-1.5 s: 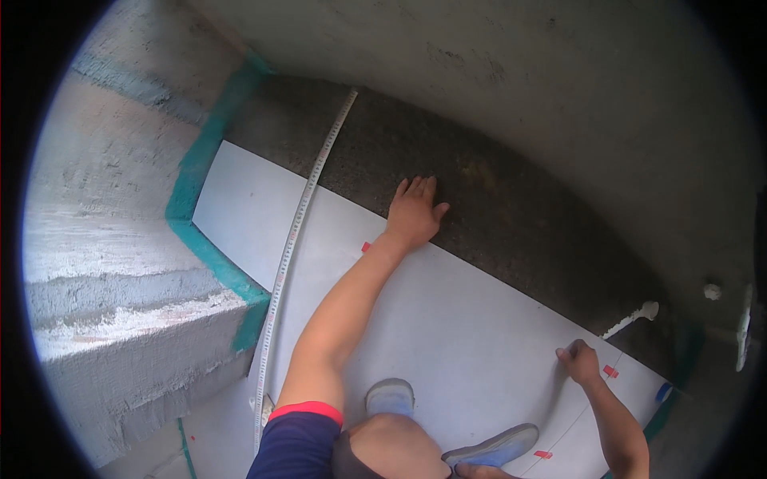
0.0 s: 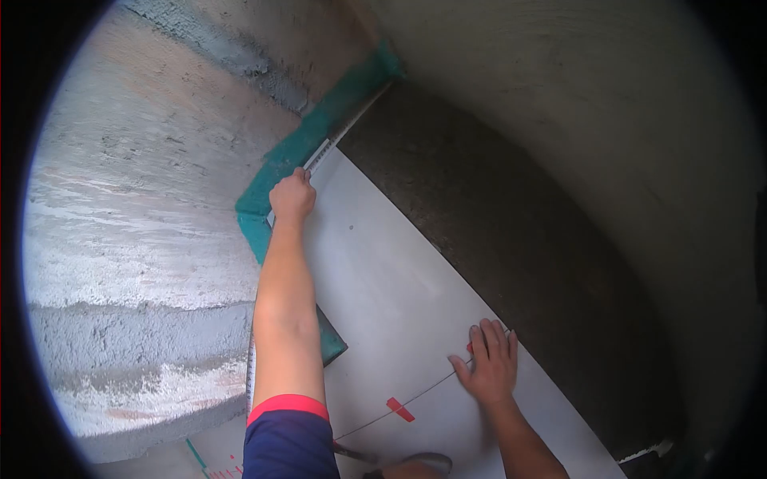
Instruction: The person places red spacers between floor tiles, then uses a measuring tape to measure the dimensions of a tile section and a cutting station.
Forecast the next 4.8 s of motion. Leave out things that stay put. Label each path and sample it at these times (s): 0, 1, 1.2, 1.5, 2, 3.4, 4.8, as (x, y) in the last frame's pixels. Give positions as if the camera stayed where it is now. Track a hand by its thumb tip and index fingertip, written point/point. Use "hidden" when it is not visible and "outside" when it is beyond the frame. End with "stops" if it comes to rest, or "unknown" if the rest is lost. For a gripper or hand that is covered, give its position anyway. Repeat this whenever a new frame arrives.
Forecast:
white measuring tape strip: (316, 160) (282, 233) (282, 235) (283, 233) (283, 233) (509, 432) outside
left hand: (307, 174)/(301, 179) (313, 170)/(314, 168) (314, 168)/(314, 166) (314, 169)/(317, 166) (315, 167)/(316, 167) (459, 454)/(447, 460) outside
right hand: (457, 358)/(476, 331) (460, 364)/(479, 334) (461, 364)/(480, 335) (462, 364)/(481, 334) (460, 364)/(479, 335) outside outside

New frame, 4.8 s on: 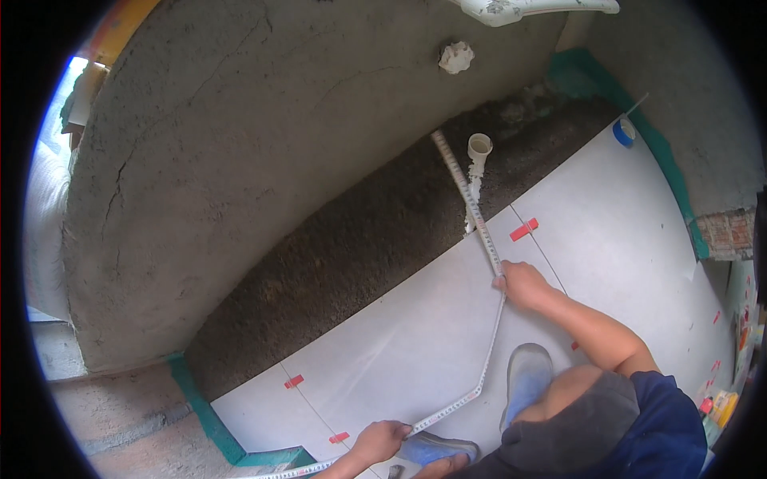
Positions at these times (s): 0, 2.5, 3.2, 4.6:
white measuring tape strip: (490, 347) (496, 336) (499, 323) (320, 389)
right hand: (498, 281)/(507, 277) (499, 247)/(508, 250) (512, 252)/(510, 253) (487, 342)/(491, 344)

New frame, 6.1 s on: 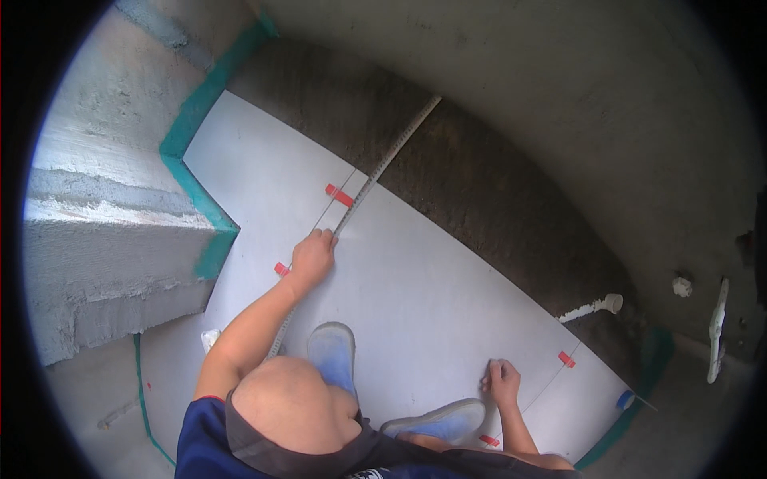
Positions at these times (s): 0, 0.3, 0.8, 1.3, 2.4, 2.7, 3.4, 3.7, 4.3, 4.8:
white measuring tape strip: (349, 214) (350, 213) (350, 213) (343, 210) (219, 121) (230, 124) (227, 124) (226, 122) (225, 121) (217, 107)
left hand: (334, 240)/(327, 242) (335, 241)/(329, 243) (333, 241)/(327, 243) (331, 235)/(323, 240) (207, 141)/(209, 141) (218, 145)/(219, 149) (211, 146)/(213, 147) (211, 142)/(213, 143) (209, 142)/(210, 144) (198, 126)/(200, 129)
right hand: (494, 362)/(490, 373) (494, 361)/(490, 372) (495, 362)/(491, 373) (496, 361)/(491, 372) (487, 381)/(491, 377) (420, 294)/(419, 272) (399, 281)/(406, 255) (398, 283)/(408, 259) (393, 284)/(404, 257) (384, 277)/(394, 249)

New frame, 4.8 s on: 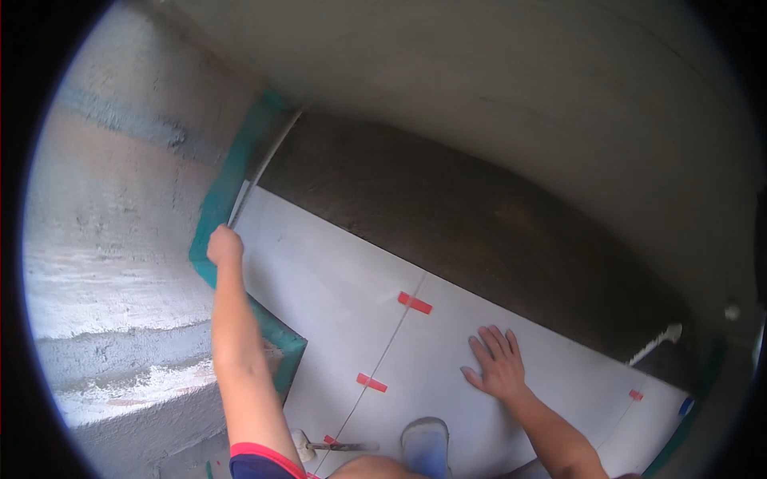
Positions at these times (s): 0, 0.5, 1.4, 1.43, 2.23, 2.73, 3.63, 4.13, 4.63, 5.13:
white measuring tape strip: (240, 207) (295, 247) (632, 405) (615, 413) (627, 434) (629, 418) (632, 415) (631, 416) (632, 416) (620, 420)
left hand: (225, 232)/(227, 234) (258, 292)/(251, 289) (593, 421)/(584, 425) (593, 423)/(583, 428) (554, 436)/(545, 432) (556, 421)/(552, 419) (554, 418)/(551, 415) (556, 418)/(552, 416) (557, 418)/(552, 416) (533, 407)/(520, 408)
right hand: (469, 368)/(475, 340) (526, 405)/(522, 386) (632, 404)/(620, 404) (636, 402)/(625, 403) (665, 406)/(662, 410) (673, 397)/(669, 401) (673, 396)/(669, 401) (673, 396)/(669, 402) (673, 398)/(669, 402) (661, 408)/(656, 413)

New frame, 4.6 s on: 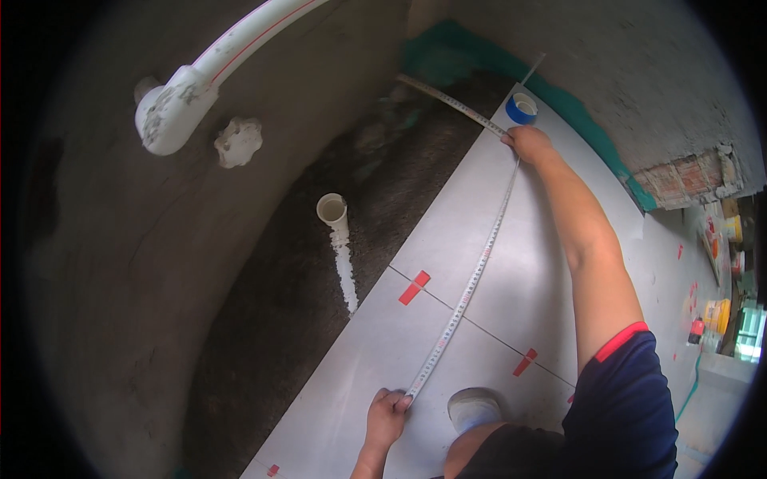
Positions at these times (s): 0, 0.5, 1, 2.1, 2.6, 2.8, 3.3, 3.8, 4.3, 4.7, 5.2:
white measuring tape strip: (484, 257) (451, 321) (386, 405) (370, 398) (368, 402) (362, 404) (353, 453) outside outside outside (294, 478)
left hand: (409, 400)/(407, 401) (353, 451)/(355, 455) outside outside outside outside outside outside outside outside outside
right hand: (505, 139)/(512, 142) (500, 187)/(508, 192) (415, 322)/(425, 323) (392, 299)/(399, 299) (387, 299)/(401, 298) (392, 298)/(404, 298) (410, 308)/(412, 309) (321, 409)/(323, 419) (367, 449)/(373, 448) (443, 404)/(448, 401) (445, 397)/(451, 391)

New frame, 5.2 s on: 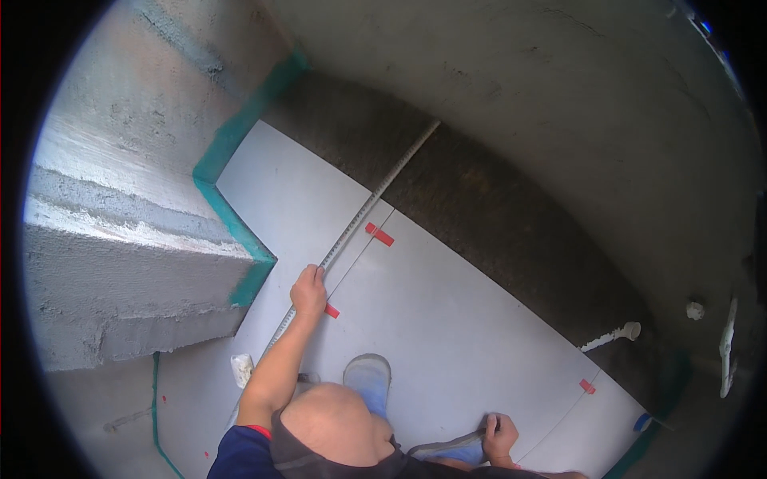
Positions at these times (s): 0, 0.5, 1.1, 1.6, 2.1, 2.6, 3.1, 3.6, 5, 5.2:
white measuring tape strip: (339, 243) (340, 250) (341, 249) (341, 248) (341, 248) (341, 247) (339, 247) (340, 248) (369, 267) (401, 287)
left hand: (320, 271)/(317, 275) (325, 270)/(322, 273) (326, 270)/(324, 271) (326, 270)/(324, 271) (326, 270)/(324, 271) (326, 269)/(324, 271) (326, 269)/(324, 271) (326, 270)/(323, 271) (336, 321)/(334, 322) (365, 334)/(362, 332)

